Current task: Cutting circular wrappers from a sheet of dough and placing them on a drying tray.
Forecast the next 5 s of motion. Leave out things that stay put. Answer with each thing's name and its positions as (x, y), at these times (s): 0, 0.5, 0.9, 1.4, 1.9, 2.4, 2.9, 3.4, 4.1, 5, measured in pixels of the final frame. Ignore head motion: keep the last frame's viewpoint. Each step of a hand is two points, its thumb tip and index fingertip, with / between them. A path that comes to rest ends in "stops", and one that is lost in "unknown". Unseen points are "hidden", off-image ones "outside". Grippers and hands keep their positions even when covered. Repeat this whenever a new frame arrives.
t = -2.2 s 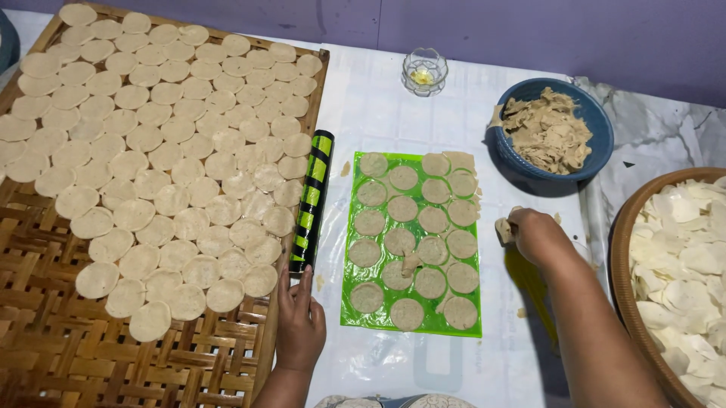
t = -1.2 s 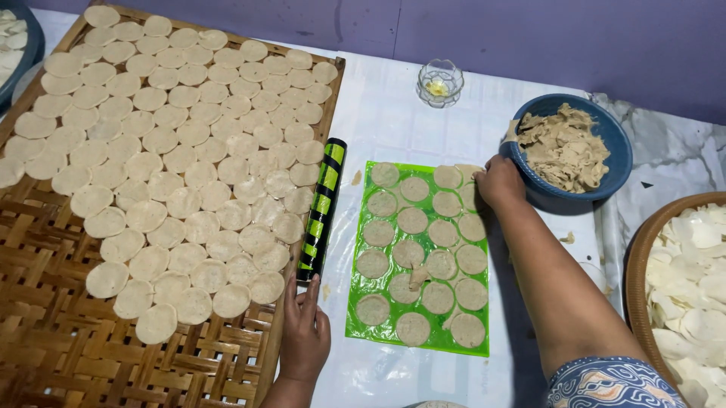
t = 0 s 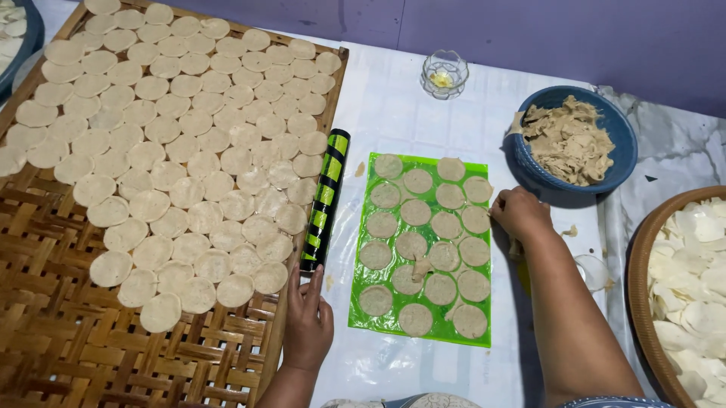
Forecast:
right hand: (494, 211)/(500, 213) (511, 213)/(509, 210) (470, 201)/(477, 203) (478, 224)/(475, 225) (461, 243)/(467, 244) (428, 263)/(430, 264) (537, 244)/(537, 235) (459, 272)/(472, 272) (458, 308)/(466, 309) (528, 233)/(528, 232)

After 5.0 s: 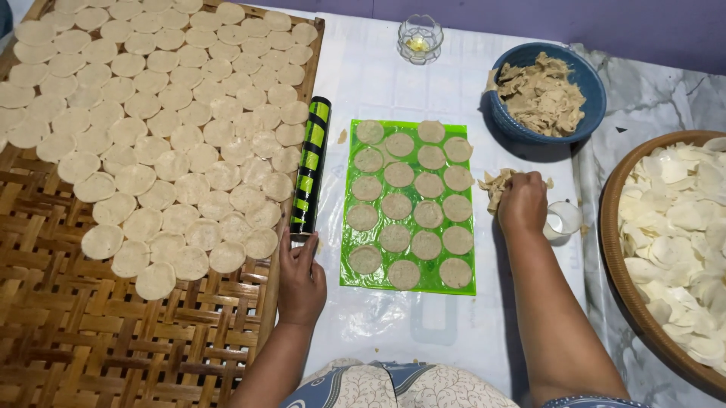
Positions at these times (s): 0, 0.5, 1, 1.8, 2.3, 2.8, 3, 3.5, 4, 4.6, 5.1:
yellow plastic spatula: (522, 236) (522, 236) (522, 236) (522, 236) (519, 232) (525, 244) (498, 282) (480, 300) (477, 291) (427, 303) (412, 281)
round dough wrapper: (455, 273) (455, 273) (455, 273) (455, 273) (455, 273) (455, 273) (455, 273) (455, 273) (462, 275) (395, 295) (85, 260)
left hand: (312, 262)/(317, 233) (311, 264)/(316, 232) (314, 261)/(319, 229) (314, 259)/(318, 228) (313, 258)/(318, 231) (316, 259)/(324, 233) (314, 259)/(318, 232) (320, 260)/(307, 232) (400, 289)/(404, 270) (388, 284)/(391, 278) (117, 276)/(113, 261)
right hand: (510, 188)/(509, 187) (487, 190)/(489, 184) (389, 161)/(398, 159) (534, 181)/(528, 172) (527, 277)/(539, 260) (531, 283)/(535, 263) (509, 317)/(513, 288) (501, 334)/(493, 305) (498, 335)/(486, 300) (459, 337)/(439, 308) (445, 313)/(424, 288)

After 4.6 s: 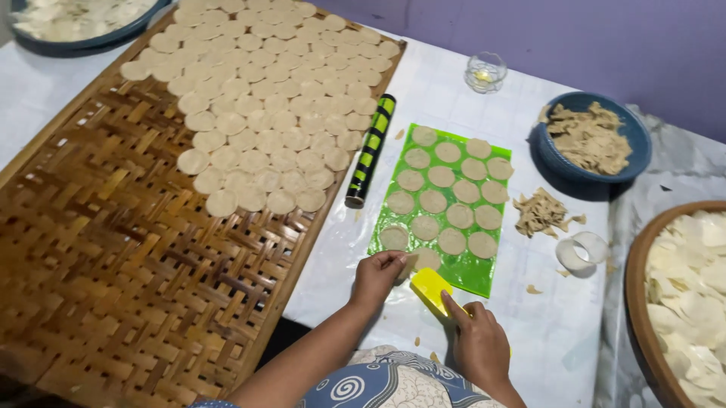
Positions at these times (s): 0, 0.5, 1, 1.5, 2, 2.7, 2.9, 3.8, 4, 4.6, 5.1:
yellow plastic spatula: (434, 292) (420, 277) (426, 277) (464, 255) (480, 281) (486, 255) (439, 248) (397, 258) (401, 259) (454, 239) (485, 252)
round dough wrapper: (406, 266) (186, 159) (158, 127) stops
round dough wrapper: (482, 245) (482, 245) (482, 245) (482, 245) (482, 245) (478, 237) (424, 237) (160, 122) (167, 117) (151, 106) (151, 106)
left hand: (402, 262)/(406, 259) (193, 186)/(193, 176) (180, 129)/(185, 128) (169, 134)/(147, 111) (280, 200)/(277, 177) (353, 241)/(358, 224) (357, 235)/(371, 238) (143, 118)/(151, 119) (152, 111)/(162, 114) (133, 121)/(129, 108) (222, 163)/(222, 158)
right hand: (458, 328)/(444, 297) (451, 313)/(435, 283) (446, 303)/(438, 284) (481, 298)/(478, 271) (500, 322)/(490, 295) (489, 293)/(491, 264) (460, 295)/(446, 259) (431, 294)/(411, 267) (437, 294)/(417, 268) (474, 290)/(467, 257) (494, 284)/(495, 269)

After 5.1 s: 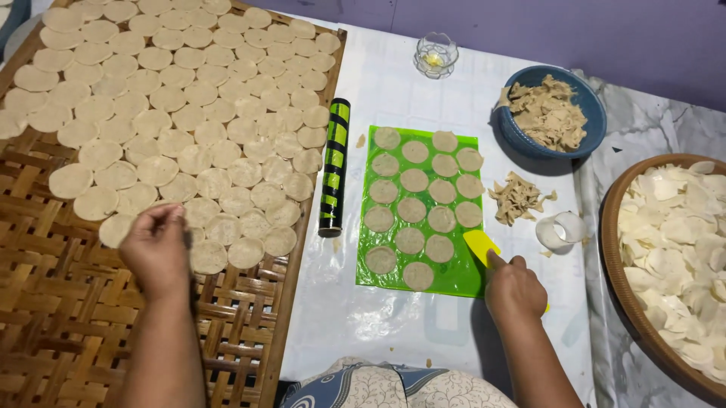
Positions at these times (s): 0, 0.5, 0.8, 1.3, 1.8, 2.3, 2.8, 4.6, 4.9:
yellow plastic spatula: (483, 248) (435, 244) (383, 259) (387, 238) (411, 244) (474, 231) (456, 238) hidden (425, 237)
round dough wrapper: (468, 214) (412, 228) (357, 255) (116, 194) (55, 129) (38, 141) stops
round dough wrapper: (441, 219) (441, 219) (441, 219) (441, 219) (441, 219) (441, 219) (441, 219) outside outside
left hand: (177, 214)/(175, 208) (348, 242)/(352, 235) (347, 246)/(348, 244) (125, 190)/(119, 185) (37, 129)/(46, 127) outside (223, 204)/(208, 182) outside outside
right hand: (493, 274)/(491, 257) (460, 281)/(439, 247) (416, 280)/(389, 260) (422, 263)/(400, 245) (435, 262)/(424, 251) (488, 263)/(481, 240) (483, 260)/(468, 244) unknown

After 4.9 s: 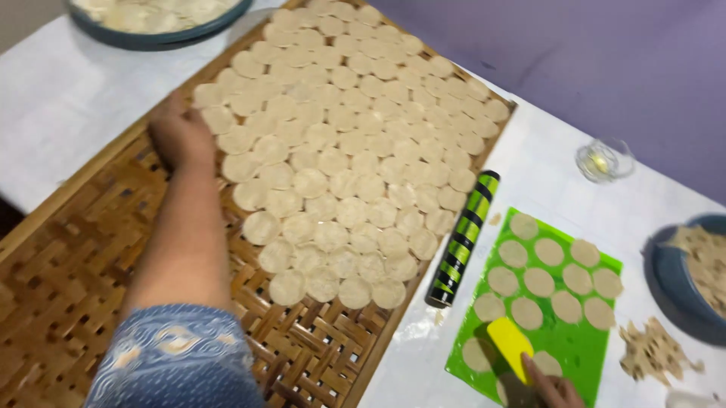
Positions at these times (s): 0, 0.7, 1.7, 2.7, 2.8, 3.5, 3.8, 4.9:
yellow plastic spatula: (512, 346) (597, 371) (448, 351) (548, 363) (586, 372) (578, 354) (504, 368) (490, 358)
round dough wrapper: (599, 314) (599, 314) (411, 328) (233, 252) stops
round dough wrapper: (566, 307) (566, 307) (566, 307) (566, 307) (566, 307) (567, 326) (484, 341) (224, 212)
left hand: (190, 109)/(186, 99) (358, 278)/(354, 249) (402, 328)/(403, 323) (216, 228)/(195, 208) (235, 242)/(214, 223) (416, 339)/(414, 312) (445, 339)/(453, 347) (208, 203)/(214, 199)
right hand: (527, 392)/(524, 365) outside/(603, 383) (483, 401)/(461, 364) outside/(560, 381) outside/(592, 390) (590, 402)/(583, 363) outside/(515, 382) (515, 404)/(502, 376)

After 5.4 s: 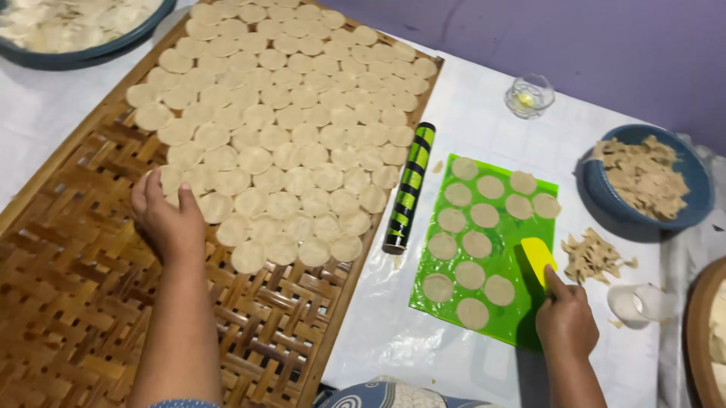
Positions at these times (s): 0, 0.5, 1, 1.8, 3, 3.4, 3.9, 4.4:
yellow plastic spatula: (540, 261) (527, 238) (455, 259) (428, 269) (543, 258) (548, 236) (514, 233) (545, 250)
round dough wrapper: (518, 206) (518, 206) (438, 238) (157, 173) (147, 149) stops
left hand: (183, 189)/(161, 172) (321, 242)/(314, 218) (381, 246)/(397, 252) (146, 186)/(133, 166) (261, 210)/(245, 180) (332, 249)/(325, 217) (384, 256)/(387, 241) (394, 283)/(401, 271)
right hand: (554, 302)/(547, 274) (546, 266)/(528, 246) (483, 302)/(465, 265) (457, 301)/(438, 281) (553, 286)/(550, 270) (558, 244)/(568, 261) (532, 282)/(522, 245) (558, 280)/(549, 260)

